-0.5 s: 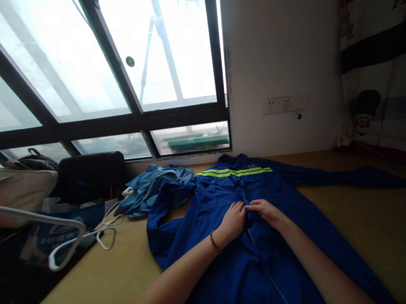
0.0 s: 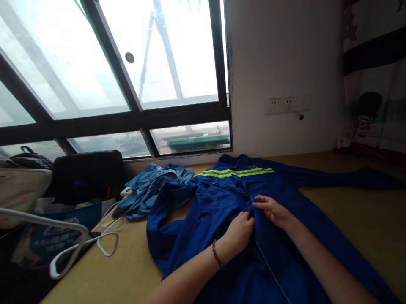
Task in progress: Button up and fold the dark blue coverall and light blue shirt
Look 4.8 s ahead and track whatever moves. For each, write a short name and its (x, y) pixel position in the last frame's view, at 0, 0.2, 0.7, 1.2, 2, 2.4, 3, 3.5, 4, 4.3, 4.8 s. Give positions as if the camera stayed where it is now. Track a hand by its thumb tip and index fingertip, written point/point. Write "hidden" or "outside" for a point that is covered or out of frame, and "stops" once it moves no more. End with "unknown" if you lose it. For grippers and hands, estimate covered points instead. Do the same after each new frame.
dark blue coverall with reflective stripe: (254, 221) (249, 220) (242, 219) stops
left hand: (251, 228)/(254, 229) (250, 233)/(249, 229) (238, 219)/(238, 214) (243, 221)/(242, 216) (241, 216)/(239, 207) (240, 216)/(242, 208) (247, 210)/(243, 214) (243, 209)/(240, 210) stops
right hand: (255, 205)/(254, 200) (251, 214)/(249, 204) (241, 217)/(242, 216) (244, 213)/(245, 206) (245, 211)/(243, 201) (242, 212)/(243, 206) (246, 212)/(251, 211) (246, 210)/(246, 208) stops

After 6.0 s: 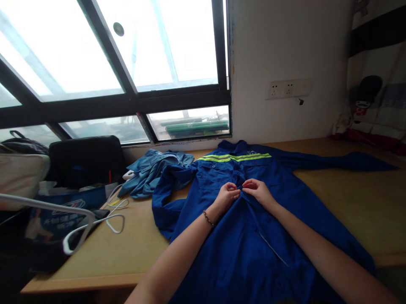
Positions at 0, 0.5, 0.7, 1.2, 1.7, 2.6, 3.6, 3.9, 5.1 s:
dark blue coverall with reflective stripe: (242, 199) (241, 199) (241, 199) (241, 199) (240, 194) (239, 182) (239, 183) (238, 186) (236, 188)
left hand: (241, 190)/(236, 187) (239, 191)/(242, 190) (238, 189)/(239, 193) (237, 196)/(234, 182) (232, 177)/(230, 169) (246, 188)/(249, 187) (245, 194)/(243, 195) (241, 201)/(241, 199) (241, 203)/(239, 200)
right hand: (243, 190)/(244, 186) (243, 189)/(245, 187) (242, 191)/(244, 188) (242, 191)/(244, 188) (244, 194)/(244, 193) (241, 172)/(241, 173) (253, 198)/(252, 194) (249, 195)/(247, 191) (248, 193)/(245, 190)

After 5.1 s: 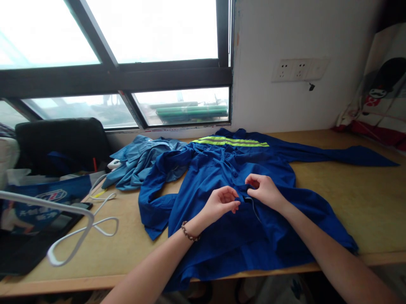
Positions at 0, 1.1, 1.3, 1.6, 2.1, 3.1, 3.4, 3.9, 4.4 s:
left hand: (242, 203)/(239, 198) (236, 195)/(235, 192) (237, 196)/(236, 193) (234, 192)/(234, 192) (230, 189)/(228, 193) (230, 195)/(225, 190) (231, 196)/(229, 190) (233, 195)/(233, 195) (235, 194)/(236, 196)
right hand: (249, 190)/(247, 187) (243, 193)/(240, 185) (241, 193)/(238, 187) (238, 195)/(232, 191) (234, 195)/(232, 188) (233, 195)/(235, 196) (235, 195)/(239, 203) (236, 191)/(240, 200) unknown

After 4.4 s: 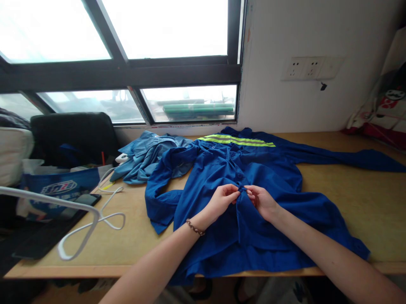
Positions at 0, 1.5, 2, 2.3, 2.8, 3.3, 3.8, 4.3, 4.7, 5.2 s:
left hand: (243, 193)/(243, 195) (261, 223)/(258, 214) (257, 214)/(253, 213) (249, 198)/(246, 199) (245, 193)/(244, 192) (246, 193)/(243, 189) (244, 193)/(246, 187) (244, 192)/(240, 186) (243, 192)/(241, 189) (244, 198)/(246, 194)

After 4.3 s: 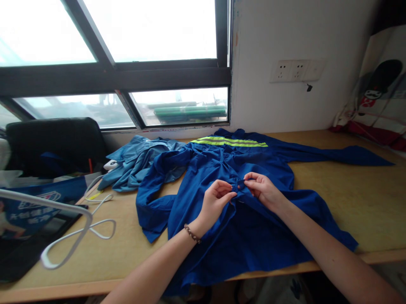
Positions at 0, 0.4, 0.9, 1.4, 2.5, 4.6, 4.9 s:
dark blue coverall with reflective stripe: (233, 180) (233, 180) (233, 182) (232, 182) (232, 183) (257, 206) (257, 206)
left hand: (236, 194)/(233, 187) (236, 194)/(234, 190) (237, 200)/(239, 196) (234, 203)/(237, 202) (236, 209)/(238, 209) unknown
right hand: (245, 183)/(245, 180) (246, 182)/(244, 182) (240, 195)/(239, 191) (238, 200)/(236, 195) (238, 196)/(243, 200) unknown

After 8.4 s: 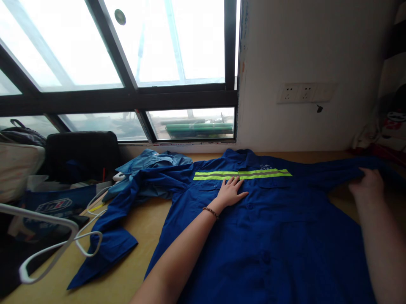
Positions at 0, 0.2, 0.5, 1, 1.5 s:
left hand: (248, 194)/(246, 181) (247, 190)/(244, 179) (221, 170)/(227, 168) (229, 178)/(228, 178) (219, 182)/(220, 174)
right hand: (366, 165)/(366, 157) (317, 160)/(317, 150) (256, 193)/(253, 182) (256, 193)/(251, 179) (294, 176)/(288, 170)

